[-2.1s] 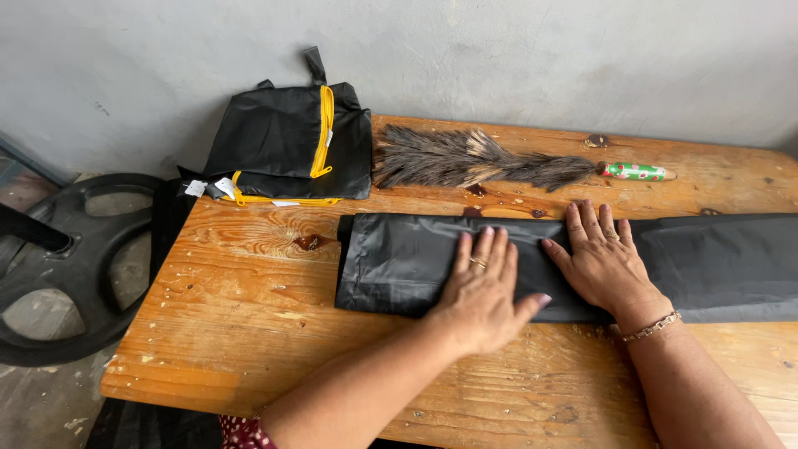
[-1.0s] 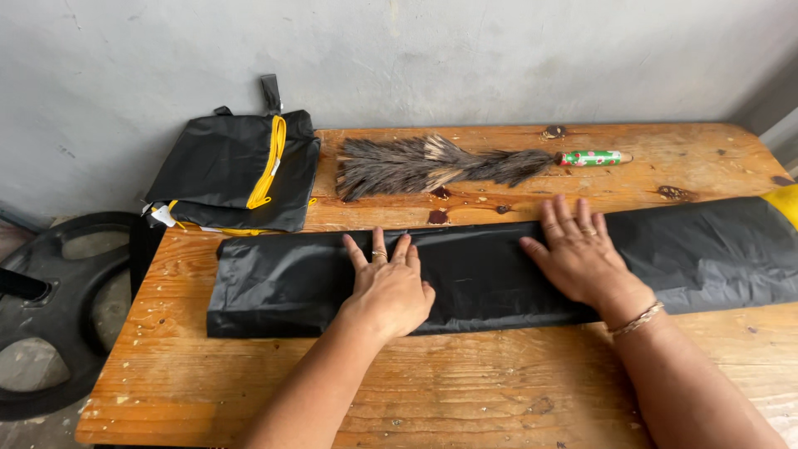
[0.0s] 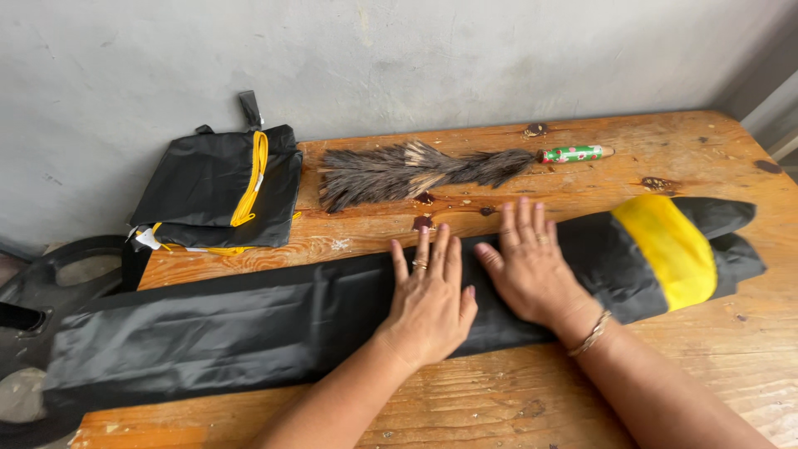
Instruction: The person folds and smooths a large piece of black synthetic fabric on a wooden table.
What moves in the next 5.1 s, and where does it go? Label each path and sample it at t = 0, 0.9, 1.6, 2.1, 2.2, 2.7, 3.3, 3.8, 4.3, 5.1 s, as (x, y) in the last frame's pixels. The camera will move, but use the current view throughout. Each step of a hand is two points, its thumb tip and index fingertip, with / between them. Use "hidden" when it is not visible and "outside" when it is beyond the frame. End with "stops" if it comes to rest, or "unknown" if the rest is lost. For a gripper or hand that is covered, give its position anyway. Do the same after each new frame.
long folded black fabric with yellow band: (418, 303) (339, 316) (321, 300) stops
left hand: (470, 293)/(454, 239) (466, 306)/(449, 251) (452, 289)/(454, 240) (459, 294)/(468, 245) (455, 294)/(468, 248) (482, 287)/(493, 236) (480, 288)/(485, 234) (477, 271)/(472, 230) (476, 276)/(474, 231) (488, 265)/(474, 225)
right hand: (475, 248)/(507, 206) (465, 273)/(472, 226) (473, 272)/(469, 221) (432, 292)/(431, 240) (458, 269)/(458, 221) (452, 265)/(447, 220) (439, 278)/(436, 231) (472, 247)/(478, 191) (501, 222)/(528, 189) (521, 214)/(541, 183)

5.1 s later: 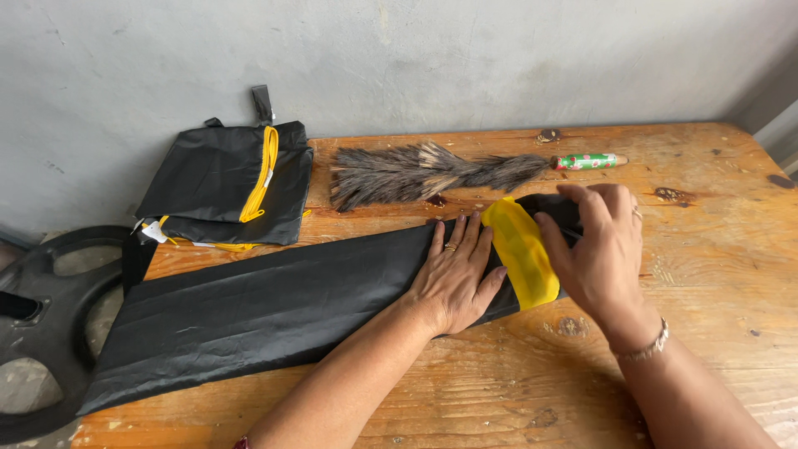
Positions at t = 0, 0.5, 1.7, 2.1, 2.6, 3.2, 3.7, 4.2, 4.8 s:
long folded black fabric with yellow band: (330, 299) (332, 296) (334, 304) (350, 301) (353, 301) (313, 309) (313, 305) (313, 304) (370, 299)
left hand: (506, 270)/(490, 229) (485, 270)/(484, 230) (439, 246)/(427, 237) (443, 251)/(436, 237) (414, 251)/(412, 240) (476, 259)/(460, 226) (456, 254)/(446, 225) (406, 252)/(406, 248) (423, 246)/(411, 237)
right hand: (540, 220)/(562, 189) (534, 251)/(539, 213) (473, 275)/(494, 225) (432, 310)/(444, 246) (495, 259)/(523, 215) (475, 284)/(475, 233) (459, 293)/(458, 242) (432, 320)/(432, 257) (483, 271)/(485, 236)

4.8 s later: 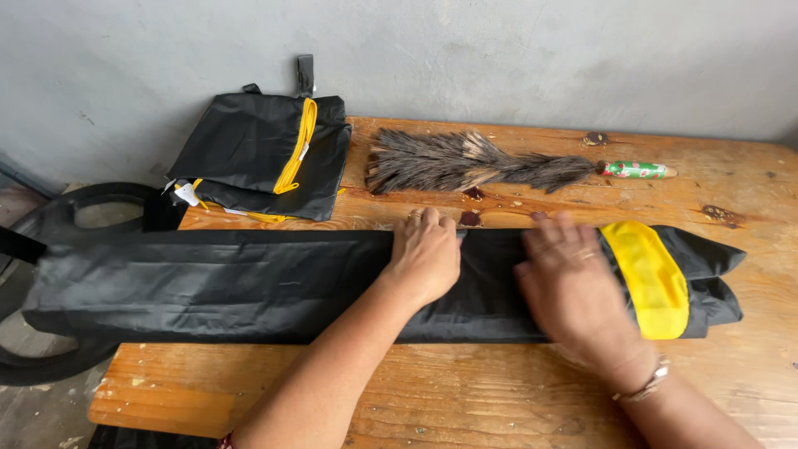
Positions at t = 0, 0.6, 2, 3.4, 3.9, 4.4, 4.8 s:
long folded black fabric with yellow band: (399, 286) (496, 275) (605, 269) (599, 268) (649, 262) (651, 264) (661, 264)
left hand: (458, 238)/(446, 228) (484, 251)/(472, 221) (487, 259)/(470, 219) (495, 267)/(500, 220) (481, 245)/(459, 203) (484, 255)/(467, 215) (464, 237)/(447, 202)
right hand: (521, 271)/(526, 234) (560, 249)/(584, 217) (550, 256)/(564, 221) (503, 277)/(513, 223) (577, 255)/(590, 214) (513, 272)/(523, 226) (553, 253)/(566, 219)

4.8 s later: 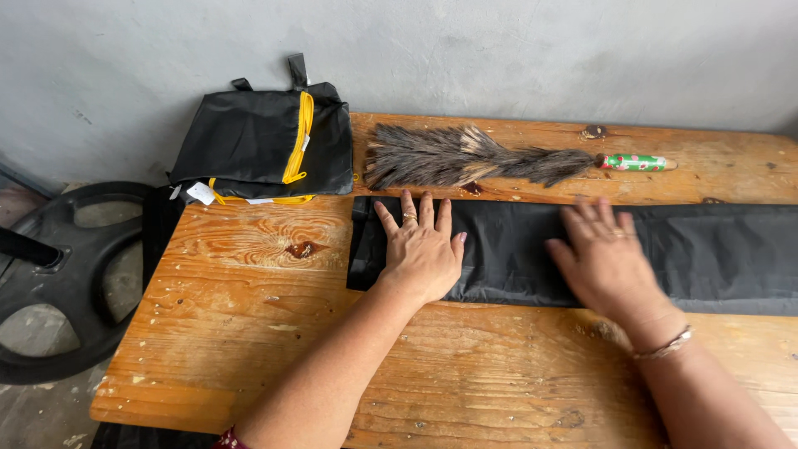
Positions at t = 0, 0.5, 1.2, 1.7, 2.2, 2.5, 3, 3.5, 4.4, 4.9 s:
long folded black fabric with yellow band: (661, 257) (674, 251) (673, 254) (679, 255) (683, 251) (680, 251) (684, 275) (688, 293) stops
left hand: (463, 233)/(445, 198) (451, 223)/(425, 193) (472, 236)/(442, 193) (448, 225)/(434, 166) (498, 250)/(482, 221) (501, 252)/(482, 221) (522, 277)/(495, 233) (511, 264)/(505, 236) (460, 213)/(449, 200) (489, 250)/(456, 224)
right hand: (552, 247)/(565, 213) (553, 264)/(560, 218) (508, 267)/(510, 231) (488, 273)/(483, 226) (538, 229)/(538, 198) (540, 226)/(545, 191) (557, 243)/(565, 230) (510, 260)/(517, 216) (482, 300)/(501, 234) (487, 297)/(501, 232)

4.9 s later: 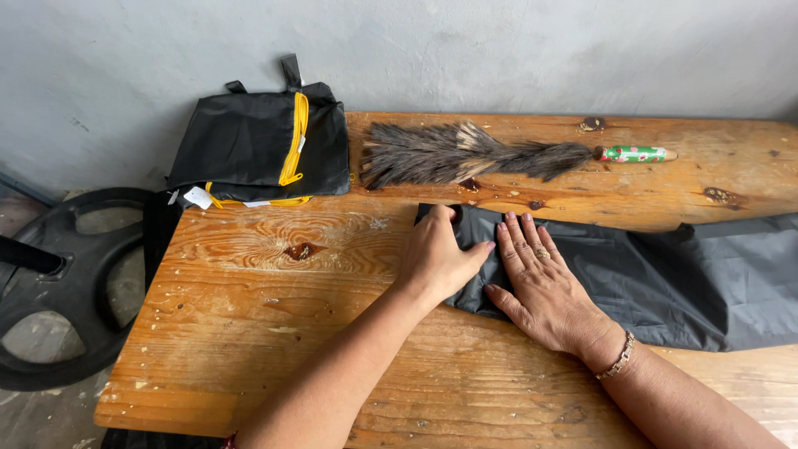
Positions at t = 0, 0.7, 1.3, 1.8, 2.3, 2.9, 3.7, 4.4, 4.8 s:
left hand: (487, 246)/(454, 221) (489, 244)/(442, 213) (485, 254)/(454, 213) (473, 240)/(455, 180) (450, 210)/(451, 199) (465, 230)/(471, 217) (466, 239)/(457, 235) (467, 225)/(463, 217) (488, 206)/(451, 207)

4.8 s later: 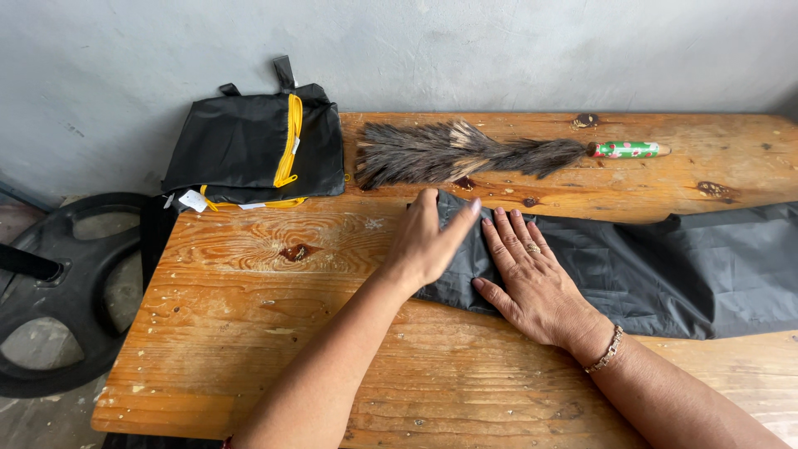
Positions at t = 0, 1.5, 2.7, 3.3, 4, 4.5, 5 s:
long folded black fabric with yellow band: (677, 274) (651, 258) (512, 273) (443, 282) (364, 302) (376, 299) (430, 285)
left hand: (480, 203)/(445, 205) (537, 271)/(485, 220) (459, 280)/(447, 235) (461, 279)/(466, 239) (499, 284)/(495, 240) (489, 269)/(487, 226) (415, 245)/(405, 238)
right hand: (474, 286)/(482, 223) (498, 276)/(512, 223) (524, 260)/(555, 210) (515, 267)/(537, 215) (514, 263)/(536, 211) (475, 287)/(495, 231) (534, 255)/(532, 213)

